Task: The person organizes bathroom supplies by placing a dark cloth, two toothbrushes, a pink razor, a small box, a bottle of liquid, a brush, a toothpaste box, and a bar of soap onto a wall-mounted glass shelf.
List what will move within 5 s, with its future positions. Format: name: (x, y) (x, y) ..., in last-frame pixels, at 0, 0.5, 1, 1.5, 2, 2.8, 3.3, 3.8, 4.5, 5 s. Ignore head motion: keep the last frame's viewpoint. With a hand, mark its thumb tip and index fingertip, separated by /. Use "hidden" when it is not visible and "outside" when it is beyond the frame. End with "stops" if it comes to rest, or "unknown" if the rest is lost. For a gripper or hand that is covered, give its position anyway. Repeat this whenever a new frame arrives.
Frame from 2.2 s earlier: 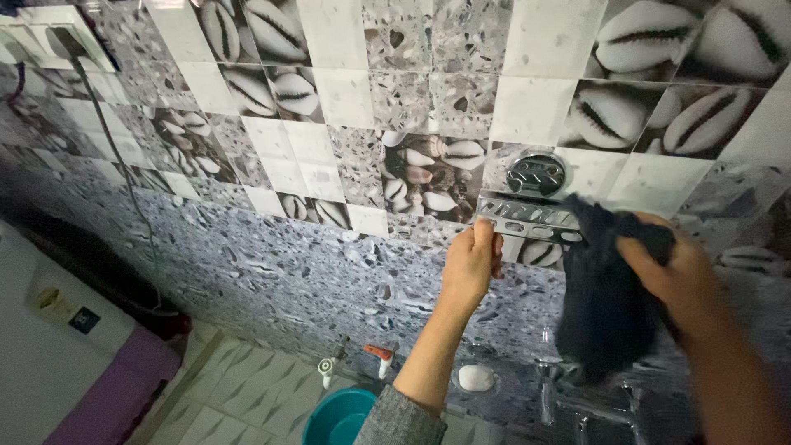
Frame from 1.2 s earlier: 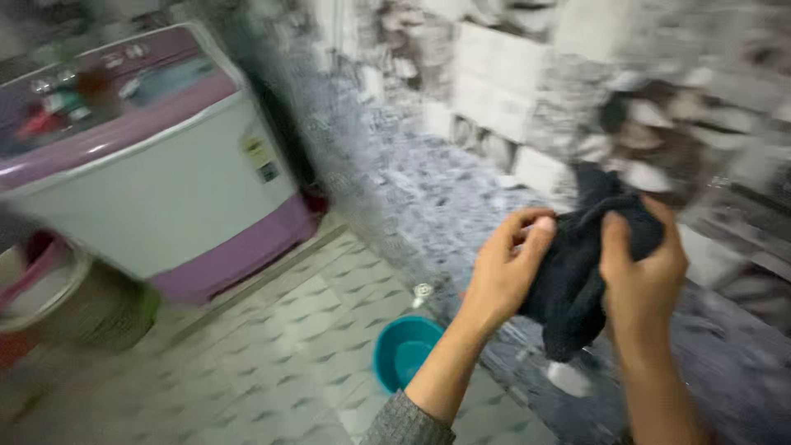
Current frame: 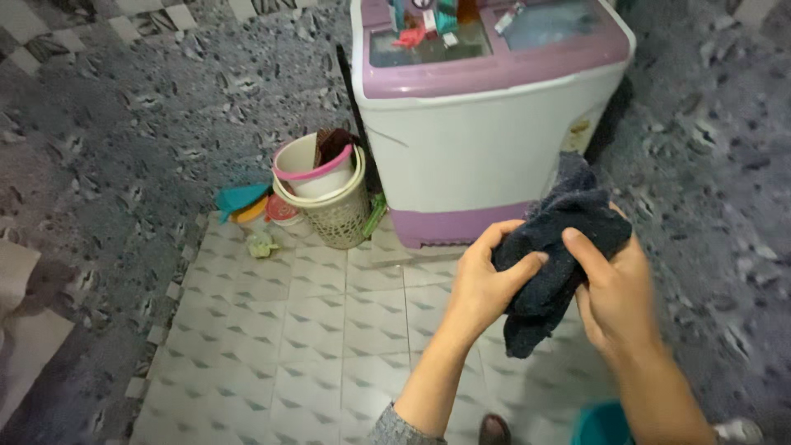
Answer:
dark cloth: (559, 253) (552, 98) (544, 45) (551, 28) (568, 25) stops
blue and white toothbrush: (510, 17) (510, 17) (510, 17) (510, 17) (510, 17) (517, 15) outside outside (721, 62) outside
left hand: (543, 255)/(528, 226) (545, 126)/(524, 85) (532, 57)/(522, 29) (529, 30)/(519, 18) (532, 32)/(532, 26) (509, 28)/(512, 24) (515, 9)/(518, 5) outside/(567, 5) (698, 100)/(715, 98) outside
right hand: (570, 232)/(576, 205) (562, 81)/(571, 68) (554, 28)/(563, 16) (563, 7)/(580, 1) outside (514, 54)/(509, 64) (526, 35)/(522, 43) outside/(579, 3) (709, 119)/(728, 114) outside

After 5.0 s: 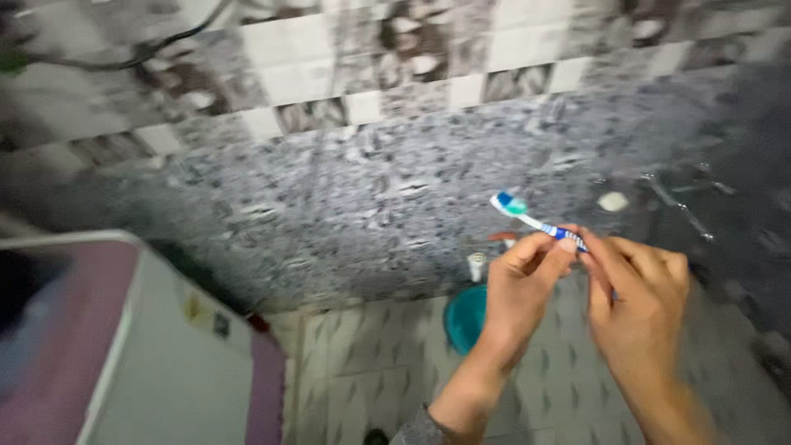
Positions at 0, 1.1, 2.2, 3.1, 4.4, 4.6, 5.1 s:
blue and white toothbrush: (559, 234) (691, 52) outside outside hidden hidden hidden
left hand: (566, 248)/(575, 241) (651, 74)/(660, 73) (649, 22)/(641, 21) (664, 18)/(643, 13) (517, 72)/(510, 70) (423, 132)/(418, 130) (201, 310)/(197, 304)
right hand: (586, 260)/(582, 235) (712, 63)/(718, 46) (714, 6)/outside (708, 13)/(709, 1) (529, 74)/(521, 69) (440, 130)/(432, 124) (221, 300)/(209, 298)

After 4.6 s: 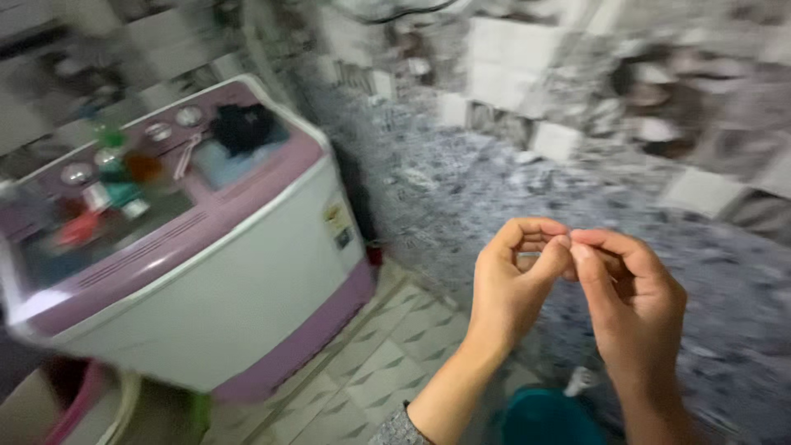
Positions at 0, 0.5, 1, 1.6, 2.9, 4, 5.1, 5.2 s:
red and white toothbrush: (185, 157) (185, 157) (185, 157) (199, 172) (278, 173) outside outside outside
left hand: (562, 239)/(561, 233) (264, 247)/(268, 241) (173, 212)/(175, 210) (180, 199)/(180, 196) (281, 193)/(297, 193) outside outside outside
right hand: (582, 251)/(579, 237) (280, 251)/(277, 243) (193, 204)/(193, 203) (193, 192)/(204, 181) (293, 209)/(305, 194) outside outside outside

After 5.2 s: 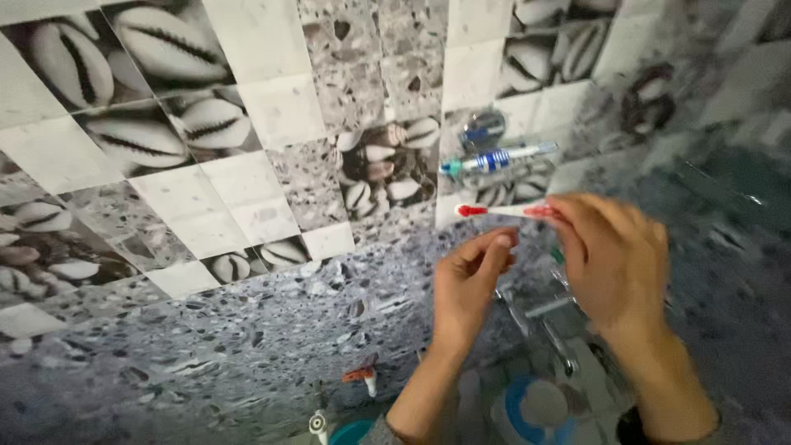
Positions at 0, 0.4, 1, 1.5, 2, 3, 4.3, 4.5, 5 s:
red and white toothbrush: (525, 211) (494, 155) (494, 166) (495, 165) (516, 152) (517, 153) hidden hidden hidden
left hand: (501, 242)/(510, 237) (445, 187)/(430, 177) (453, 184)/(429, 168) (452, 181)/(434, 172) (516, 171)/(510, 158) (477, 220)/(469, 207) unknown
right hand: (555, 219)/(554, 197) (521, 161)/(513, 146) (521, 167)/(516, 154) (521, 166)/(517, 153) (526, 172)/(525, 157) (483, 219)/(480, 207) unknown

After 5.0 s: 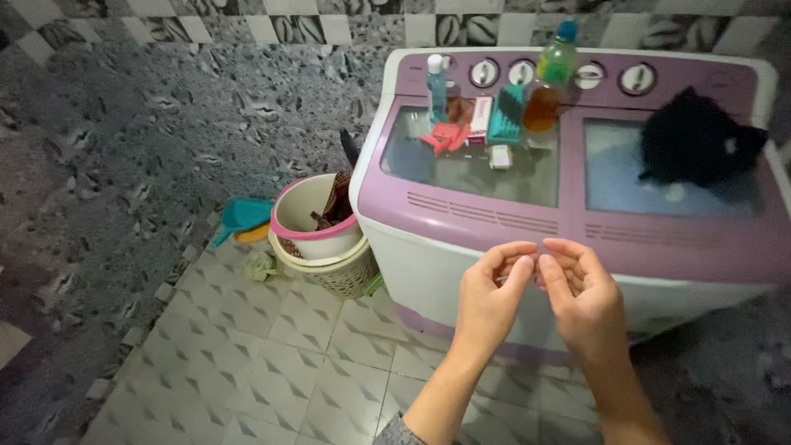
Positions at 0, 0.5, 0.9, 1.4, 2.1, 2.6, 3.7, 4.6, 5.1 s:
pink razor case base: (460, 137) (460, 137) (460, 137) (471, 146) (416, 157) (418, 154) (443, 167) (441, 154) (447, 161)
pink razor case lid: (445, 131) (445, 131) (445, 131) (445, 131) (436, 139) (450, 152) (450, 166) (445, 149) (450, 156)
left hand: (524, 261)/(530, 248) (462, 186)/(469, 185) (446, 172)/(451, 172) (446, 171)/(451, 173) (423, 162)/(427, 163) (427, 163)/(429, 161) (441, 164)/(453, 166) (443, 178)/(441, 172) (439, 181)/(446, 178)
right hand: (548, 260)/(547, 243) (487, 174)/(489, 172) (458, 157)/(478, 154) (478, 166)/(490, 162) (448, 147)/(457, 146) (465, 160)/(468, 164) (465, 173)/(467, 170) (455, 179)/(460, 160) (449, 185)/(462, 162)

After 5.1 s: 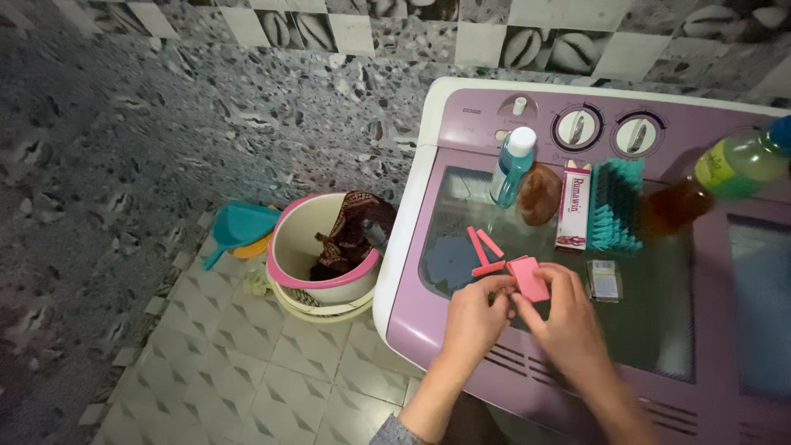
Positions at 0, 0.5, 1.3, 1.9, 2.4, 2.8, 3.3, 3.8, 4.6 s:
pink razor case base: (524, 282) (524, 275) (532, 273) (480, 265) (459, 261) (464, 269) (480, 274) (479, 268) (494, 273)
pink razor case lid: (530, 277) (530, 270) (537, 268) (483, 261) (460, 256) (459, 263) (474, 270) (475, 264) (492, 276)
short pink razor handle: (491, 242) (491, 242) (491, 242) (491, 242) (487, 236) (493, 244) (491, 248) (483, 260) hidden
left hand: (504, 291)/(511, 282) (508, 289)/(513, 279) (521, 286)/(519, 275) (482, 260)/(490, 258) (457, 256)/(453, 243) (457, 250)/(466, 249) (464, 261)/(481, 249) (457, 258)/(483, 249) (492, 258)/(503, 255)
right hand: (518, 300)/(540, 269) (526, 289)/(542, 263) (529, 285)/(548, 261) (495, 294)/(506, 254) (487, 240)/(498, 240) (494, 255)/(496, 236) (492, 264)/(493, 241) (488, 273)/(490, 259) (519, 270)/(517, 258)

